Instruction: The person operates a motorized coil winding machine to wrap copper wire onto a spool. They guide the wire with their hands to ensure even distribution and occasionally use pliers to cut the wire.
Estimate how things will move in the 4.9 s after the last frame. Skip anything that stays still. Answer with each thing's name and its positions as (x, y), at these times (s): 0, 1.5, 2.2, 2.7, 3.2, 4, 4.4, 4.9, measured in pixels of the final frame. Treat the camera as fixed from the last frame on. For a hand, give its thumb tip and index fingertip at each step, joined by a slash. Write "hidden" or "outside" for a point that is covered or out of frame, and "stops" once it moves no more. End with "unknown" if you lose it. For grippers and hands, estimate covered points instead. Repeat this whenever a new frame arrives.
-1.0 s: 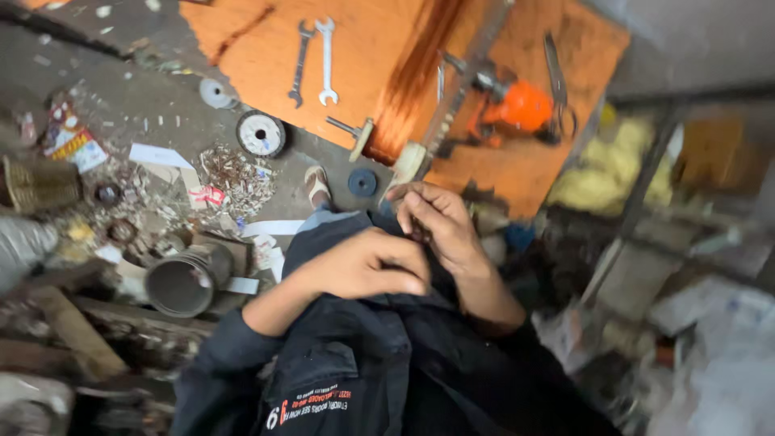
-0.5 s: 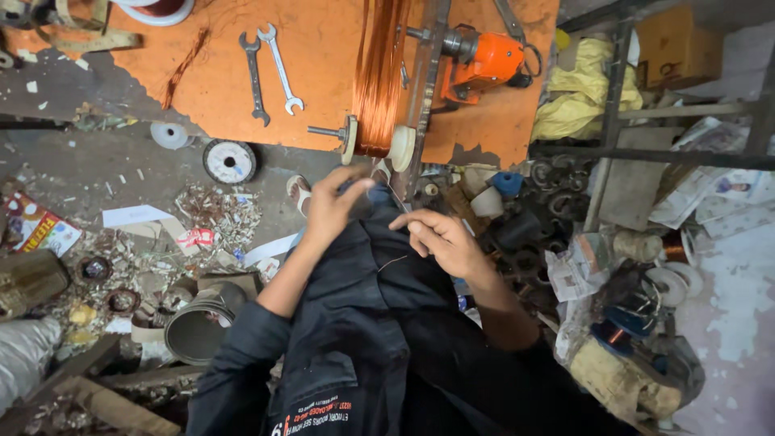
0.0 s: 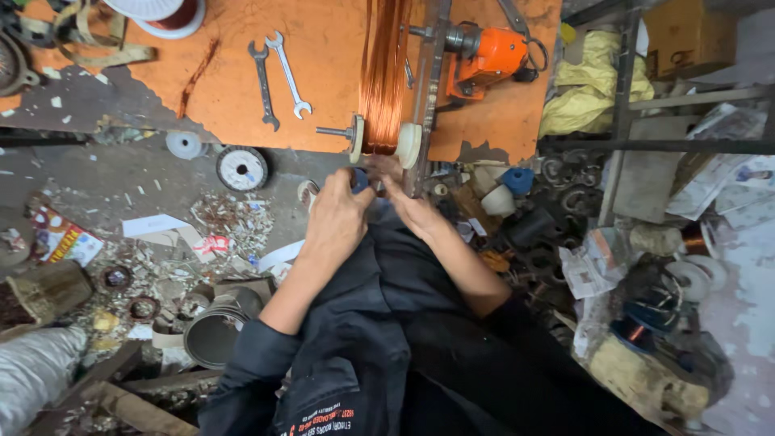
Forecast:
left hand: (369, 207)/(372, 194) (373, 221)/(375, 208) (371, 232)/(366, 224) (369, 195)/(373, 186) (356, 187)/(367, 183) (352, 185)/(366, 177) (358, 188)/(367, 176) (331, 181)/(338, 171)
right hand: (385, 182)/(374, 174) (381, 200)/(373, 202) (379, 196)/(363, 196) (389, 219)/(384, 207) (375, 180)/(376, 173) (374, 188)/(374, 182) (373, 192)/(374, 183) (464, 109)/(465, 97)

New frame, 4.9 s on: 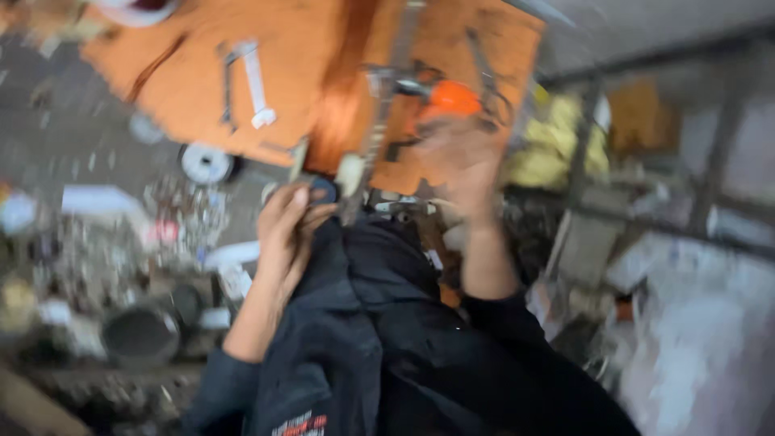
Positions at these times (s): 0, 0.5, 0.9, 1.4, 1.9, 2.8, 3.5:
large metal scissors: (487, 79) (515, 115) (545, 126) (405, 202) (421, 202) (502, 103) (445, 176)
left hand: (301, 195)/(310, 186) (328, 200)/(340, 195) (333, 198)/(343, 191) (344, 198)/(354, 189) (340, 203)/(349, 196) (314, 212)/(327, 202) (302, 234)/(318, 204)
right hand: (442, 148)/(444, 137) (514, 147)/(519, 128) (533, 152)/(555, 111) (461, 214)/(416, 186) (453, 225)/(441, 182) (504, 121)/(513, 99) (316, 221)/(315, 209)

